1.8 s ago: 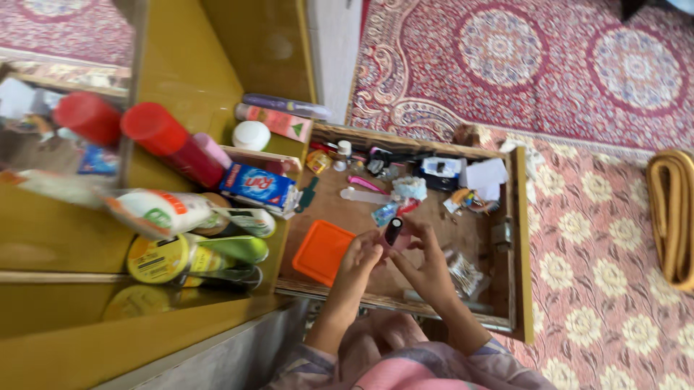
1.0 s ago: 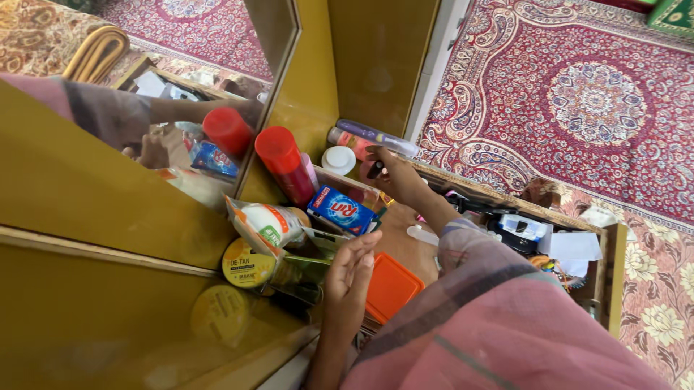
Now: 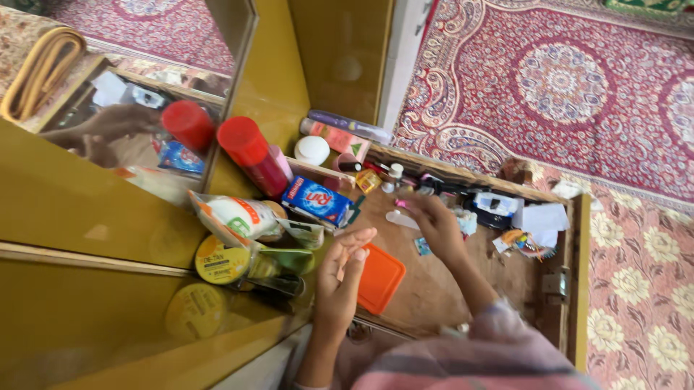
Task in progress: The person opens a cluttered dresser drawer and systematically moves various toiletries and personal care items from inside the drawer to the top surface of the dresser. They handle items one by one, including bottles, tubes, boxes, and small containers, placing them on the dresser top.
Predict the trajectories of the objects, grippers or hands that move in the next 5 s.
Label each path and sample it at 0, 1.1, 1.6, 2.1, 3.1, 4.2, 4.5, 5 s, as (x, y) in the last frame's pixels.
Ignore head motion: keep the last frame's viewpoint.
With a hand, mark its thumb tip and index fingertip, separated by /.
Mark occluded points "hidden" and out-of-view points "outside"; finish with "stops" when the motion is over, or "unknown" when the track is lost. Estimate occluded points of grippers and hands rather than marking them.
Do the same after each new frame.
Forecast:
pink nail polish bottle with black cap: (348, 165) (348, 165) (391, 217) (358, 149) (343, 154) (362, 153) (366, 157) (355, 150)
left hand: (362, 253)/(367, 235) (373, 278)/(378, 268) (369, 281)/(374, 268) (364, 264)/(370, 248) (357, 259)/(362, 243) stops
right hand: (414, 212)/(409, 200) (427, 259)/(426, 239) (395, 221)/(392, 208) (354, 165)/(359, 144) (350, 163)/(343, 150) (355, 167)/(355, 152) (363, 167)/(364, 150) (357, 163)/(360, 146)

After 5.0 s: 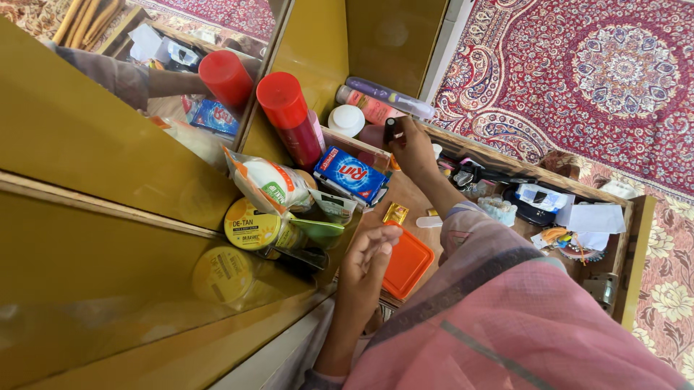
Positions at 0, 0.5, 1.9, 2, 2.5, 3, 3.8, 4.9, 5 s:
small clear pinkish cosmetic bottle: hidden hidden hidden hidden (479, 263) (417, 159) (393, 140) (383, 137) (383, 137)
left hand: (387, 246)/(393, 230) (398, 252)/(404, 238) (425, 282)/(409, 241) (429, 276)/(415, 241) (462, 278)/(463, 270) (415, 238)/(413, 221) (410, 222)/(410, 208) (433, 282)/(426, 246) (432, 283)/(426, 247)
right hand: (392, 144)/(397, 126) (446, 215)/(451, 208) (532, 304)/(536, 287) (528, 300)/(534, 283) (486, 290)/(486, 273) (419, 169)/(422, 159) (391, 148)/(398, 135) (519, 238)/(527, 213) (514, 231)/(522, 208)

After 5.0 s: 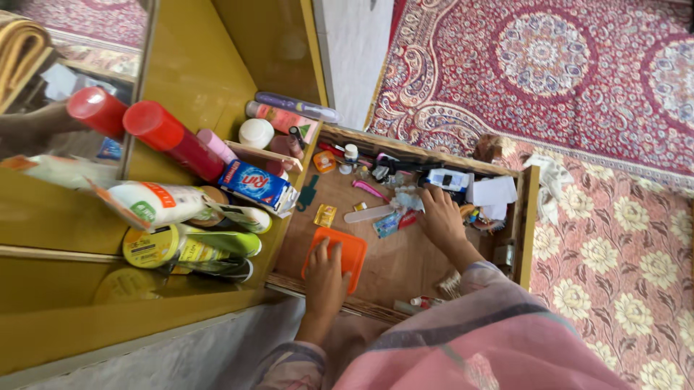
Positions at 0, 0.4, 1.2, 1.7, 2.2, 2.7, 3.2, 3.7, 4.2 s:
fluffy blue and white hair scrunchie: (408, 199) (410, 202) (351, 224) (330, 127) (280, 82) (257, 93) (264, 98) stops
left hand: (349, 275)/(338, 243) (350, 278)/(337, 246) (344, 238)/(337, 230) (309, 213)/(301, 196) (273, 187)/(265, 172) (253, 180)/(247, 166) (256, 183)/(249, 168) (315, 221)/(314, 207) (338, 257)/(324, 236)
right hand: (419, 214)/(421, 192) (415, 202)/(417, 193) (356, 246)/(356, 229) (328, 137)/(333, 121) (277, 93)/(282, 86) (262, 101)/(255, 85) (270, 104)/(259, 77) (358, 191)/(353, 183) (369, 216)/(366, 209)

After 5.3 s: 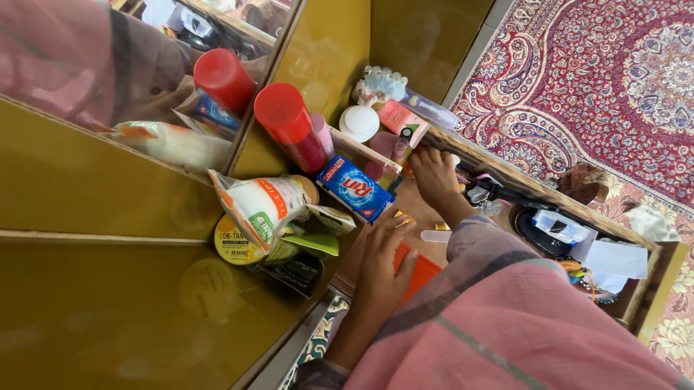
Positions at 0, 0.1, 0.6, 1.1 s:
small orange jar: (409, 171) (408, 171) (428, 196) (417, 248)
left hand: (415, 252)/(411, 222) (415, 251)/(410, 222) (416, 256)/(403, 224) (419, 258)/(424, 251)
right hand: (420, 171)/(414, 161) (420, 171)/(415, 162) (426, 216)/(435, 181) (433, 290)/(440, 247)

